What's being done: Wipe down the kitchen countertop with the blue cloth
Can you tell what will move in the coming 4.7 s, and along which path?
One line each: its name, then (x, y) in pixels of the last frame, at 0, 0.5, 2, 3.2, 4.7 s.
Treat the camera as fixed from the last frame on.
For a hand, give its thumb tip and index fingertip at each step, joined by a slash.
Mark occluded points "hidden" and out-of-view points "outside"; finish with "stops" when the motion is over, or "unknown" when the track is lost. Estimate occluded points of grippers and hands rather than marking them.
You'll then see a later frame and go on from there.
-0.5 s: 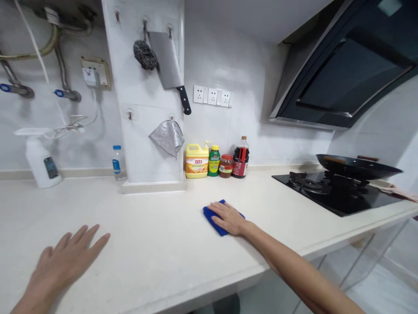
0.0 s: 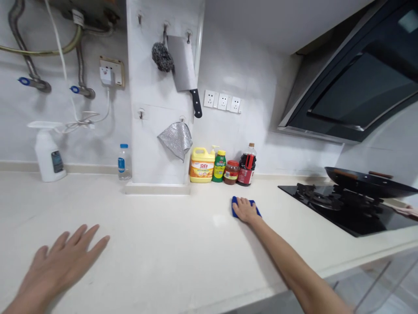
blue cloth: (245, 208) (226, 233) (212, 218) (205, 220) (218, 225)
right hand: (234, 205)/(236, 199) (217, 239)/(208, 222) (202, 215)/(200, 204) (221, 209)/(218, 206) (228, 213)/(226, 219)

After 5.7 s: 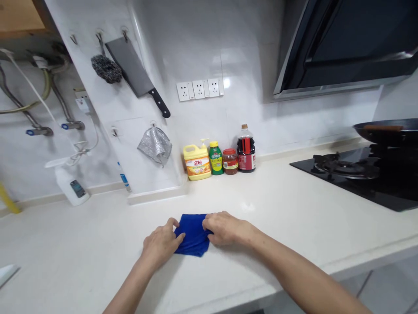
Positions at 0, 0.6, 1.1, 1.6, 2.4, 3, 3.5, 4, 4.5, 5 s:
blue cloth: (193, 235) (188, 237) (187, 235) (134, 249) (102, 228) (171, 208) (196, 238) (92, 286) (51, 296) (137, 292)
left hand: (182, 231)/(177, 228) (175, 233)/(171, 232) (212, 229)/(201, 215) (160, 243)/(157, 227) (128, 214)/(120, 210) (191, 202)/(178, 196) (223, 253)/(215, 224) (126, 286)/(130, 256) (99, 275)/(91, 256) (172, 296)/(169, 259)
right hand: (210, 237)/(207, 234) (198, 234)/(201, 236) (216, 201)/(219, 207) (218, 213)/(220, 216) (217, 216)/(214, 217) (217, 216)/(213, 214) (226, 207)/(221, 208) (225, 210)/(221, 211) (224, 210)/(220, 210) (222, 211)/(219, 209)

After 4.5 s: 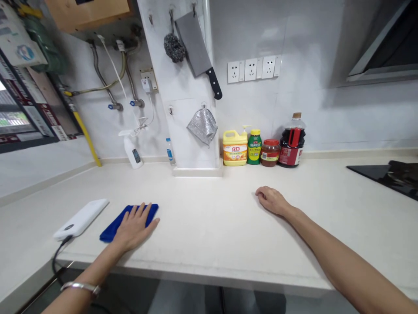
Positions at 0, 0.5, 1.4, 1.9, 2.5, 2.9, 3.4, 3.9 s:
blue cloth: (129, 222) (188, 238) (175, 234) (162, 199) (212, 189) (252, 217) (278, 245) (259, 222)
left hand: (157, 218)/(150, 204) (216, 251)/(211, 223) (198, 250)/(200, 223) (185, 195)/(177, 186) (232, 193)/(224, 181) (276, 242)/(277, 216) (295, 273)/(315, 258) (240, 190)/(241, 182)
right hand: (260, 196)/(255, 195) (258, 197)/(254, 194) (263, 196)/(257, 195) (260, 198)/(255, 196) (259, 193)/(255, 190) (275, 185)/(271, 185) (274, 188)/(271, 189) (255, 189)/(249, 186)

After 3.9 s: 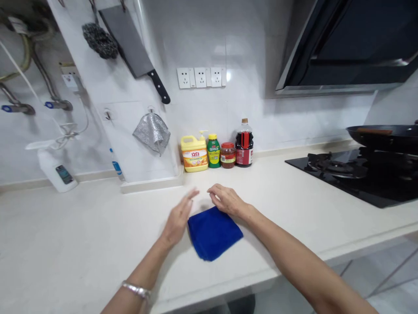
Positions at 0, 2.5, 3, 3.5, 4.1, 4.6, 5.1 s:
blue cloth: (214, 233) (341, 207) (280, 206) (237, 234) (245, 207) (186, 228) (77, 258)
left hand: (192, 203)/(196, 193) (194, 207)/(197, 209) (193, 205)/(198, 208) (193, 207)/(198, 208) (190, 219)/(199, 218) (56, 267)/(74, 258) (47, 261)/(58, 259)
right hand: (211, 197)/(207, 195) (330, 193)/(325, 189) (269, 195)/(267, 188) (231, 229)/(224, 208) (241, 212)/(238, 200) (184, 237)/(181, 222) (72, 267)/(73, 250)

